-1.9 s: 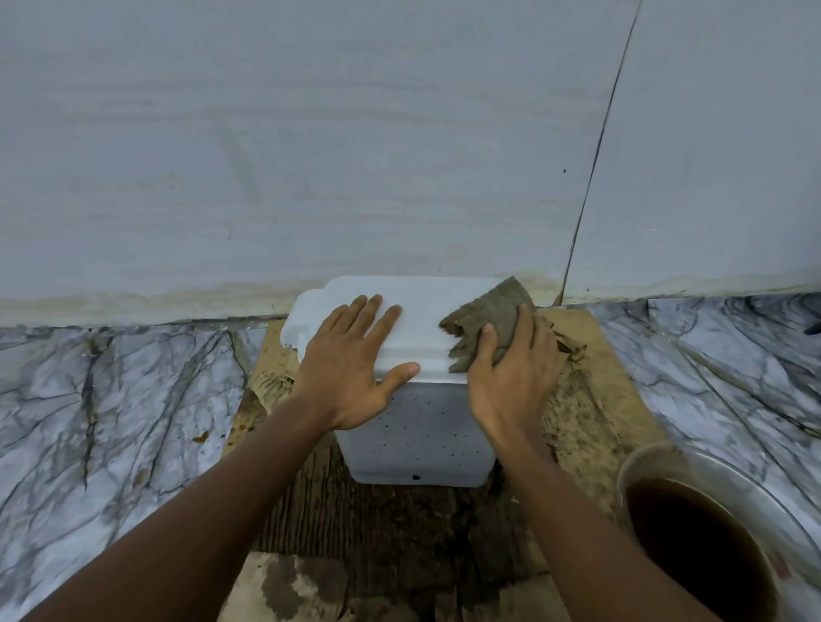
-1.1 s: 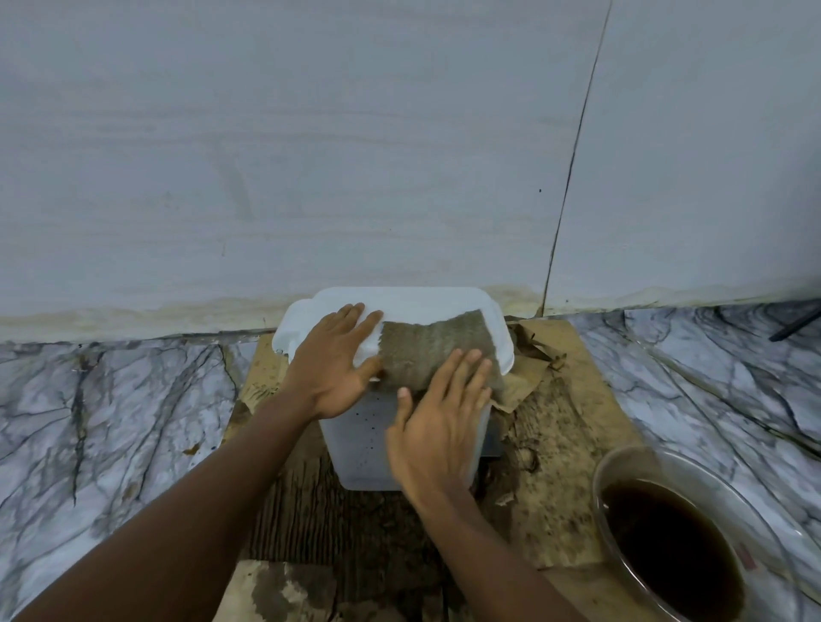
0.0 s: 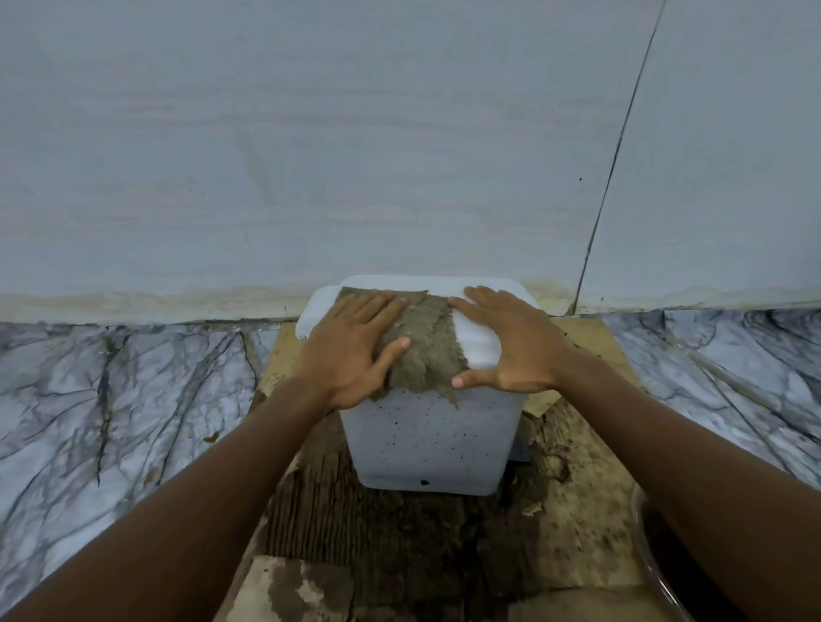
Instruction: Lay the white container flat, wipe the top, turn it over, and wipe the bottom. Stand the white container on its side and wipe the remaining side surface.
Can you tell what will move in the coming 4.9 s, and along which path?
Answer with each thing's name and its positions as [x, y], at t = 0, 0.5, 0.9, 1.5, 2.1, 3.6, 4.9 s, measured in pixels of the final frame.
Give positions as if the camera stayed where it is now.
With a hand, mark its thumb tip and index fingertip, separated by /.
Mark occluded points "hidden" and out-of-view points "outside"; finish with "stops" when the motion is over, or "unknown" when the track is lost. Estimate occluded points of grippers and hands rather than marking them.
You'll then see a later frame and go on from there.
white pedal bin: [426, 382] [432, 355] [429, 344] stops
grey-brown cloth: [404, 339] [385, 297] [384, 292] [382, 339] [408, 335] [457, 353] [392, 423]
left hand: [408, 336]/[402, 297] [412, 287]/[394, 265] [414, 280]/[394, 250] [409, 338]/[374, 303] [440, 318]/[400, 291] [493, 360]/[483, 316] [420, 434]/[405, 392]
right hand: [452, 378]/[453, 289] [452, 308]/[460, 265] [452, 281]/[460, 254] [454, 278]/[460, 253] [454, 276]/[462, 254] [458, 270]/[469, 248] [461, 266]/[472, 246]

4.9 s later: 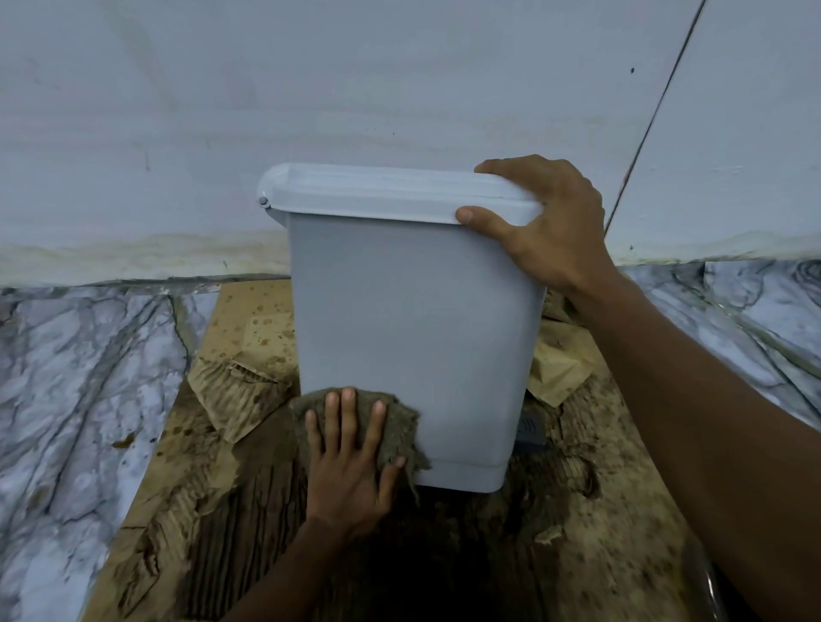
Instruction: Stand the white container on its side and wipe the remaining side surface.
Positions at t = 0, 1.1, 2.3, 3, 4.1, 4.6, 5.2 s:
grey-brown cloth: [359, 436] [456, 448] [380, 293] [337, 274] [458, 380] [349, 374] [458, 343]
left hand: [399, 448]/[377, 391] [504, 478]/[516, 426] [427, 255]/[363, 216] [354, 259]/[294, 212] [514, 409]/[512, 348] [367, 364]/[310, 316] [522, 366]/[495, 293]

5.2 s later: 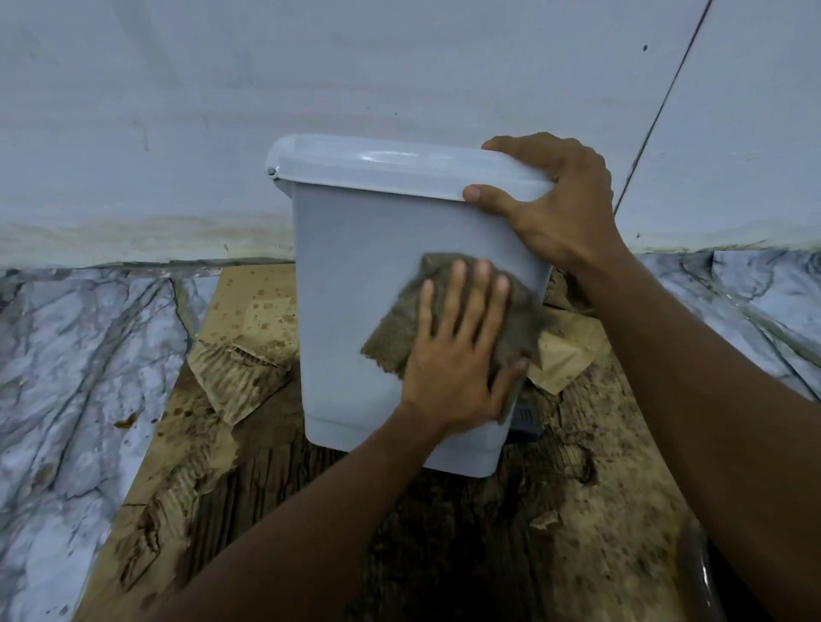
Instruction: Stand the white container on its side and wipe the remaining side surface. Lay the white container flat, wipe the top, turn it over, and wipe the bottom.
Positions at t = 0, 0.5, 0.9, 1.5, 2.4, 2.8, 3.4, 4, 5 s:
white pedal bin: [412, 300] [410, 303] [413, 315] [404, 360] [419, 422] [432, 392] [385, 372] [389, 445] [411, 452]
grey-brown cloth: [455, 327] [355, 368] [301, 237] [342, 229] [331, 291] [377, 285] [324, 238] [345, 293] [380, 317]
left hand: [520, 351]/[494, 277] [385, 360]/[329, 310] [239, 212]/[287, 220] [383, 152]/[388, 160] [424, 293]/[372, 192] [460, 277]/[411, 198] [367, 214]/[348, 171] [396, 293]/[371, 217] [426, 320]/[384, 237]
right hand: [467, 174]/[487, 142] [469, 180]/[488, 143] [475, 196]/[496, 154] [446, 313]/[479, 238] [439, 490]/[507, 265] [464, 478]/[501, 246] [317, 375]/[401, 219] outside/[428, 307] [406, 567]/[476, 311]

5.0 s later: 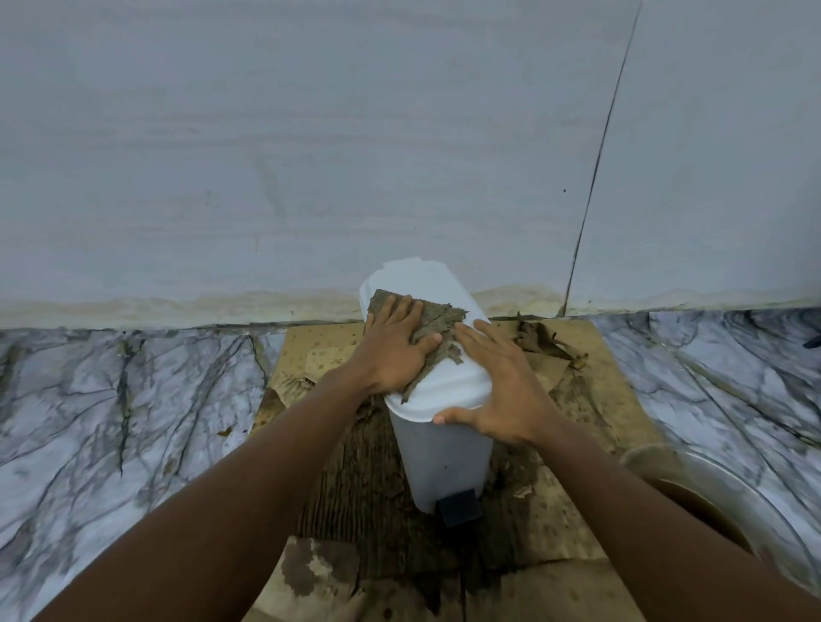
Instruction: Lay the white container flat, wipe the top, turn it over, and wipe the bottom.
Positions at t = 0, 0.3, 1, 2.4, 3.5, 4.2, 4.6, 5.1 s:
white pedal bin: [432, 385] [402, 374] [412, 386] [414, 330] stops
grey-brown cloth: [417, 331] [392, 311] [400, 330] [401, 308] [418, 314] [429, 380] [420, 355] [399, 359]
left hand: [437, 329]/[418, 297] [400, 302]/[390, 282] [414, 326]/[399, 299] [416, 313]/[385, 278] [439, 340]/[436, 293] [444, 414]/[441, 406] [437, 379]/[451, 345] [402, 368]/[394, 332]
right hand: [432, 412]/[457, 323] [362, 369]/[415, 300] [385, 391]/[432, 318] [417, 244]/[421, 231] [411, 252]/[416, 233] [414, 249]/[419, 232] stops

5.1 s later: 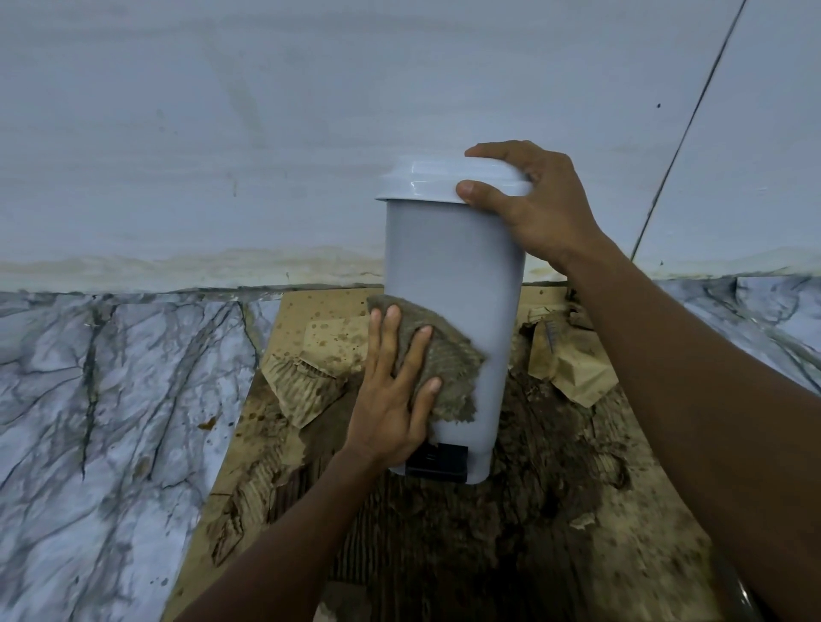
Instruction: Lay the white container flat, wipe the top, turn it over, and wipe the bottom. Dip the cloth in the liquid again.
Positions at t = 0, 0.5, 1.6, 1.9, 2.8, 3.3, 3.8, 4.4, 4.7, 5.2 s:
white pedal bin: [449, 317] [453, 317] [447, 322] [445, 335] [432, 392] stops
grey-brown cloth: [426, 359] [402, 395] [433, 326] [397, 258] [417, 363] [433, 395] [433, 438] [449, 414] [506, 420] [799, 520]
left hand: [431, 372]/[418, 319] [407, 401]/[406, 387] [449, 331]/[406, 274] [367, 238]/[376, 220] [443, 335]/[423, 275] [502, 404]/[475, 315] [433, 347]/[450, 326] [448, 321]/[440, 313] [501, 311]/[503, 304] [696, 456]/[717, 451]
right hand: [461, 181]/[469, 154] [463, 182]/[472, 155] [457, 187]/[465, 159] [453, 211]/[462, 171] [422, 464]/[473, 344] [513, 435]/[482, 340] [469, 371]/[514, 359] [524, 339]/[507, 319] [564, 346]/[584, 348] outside

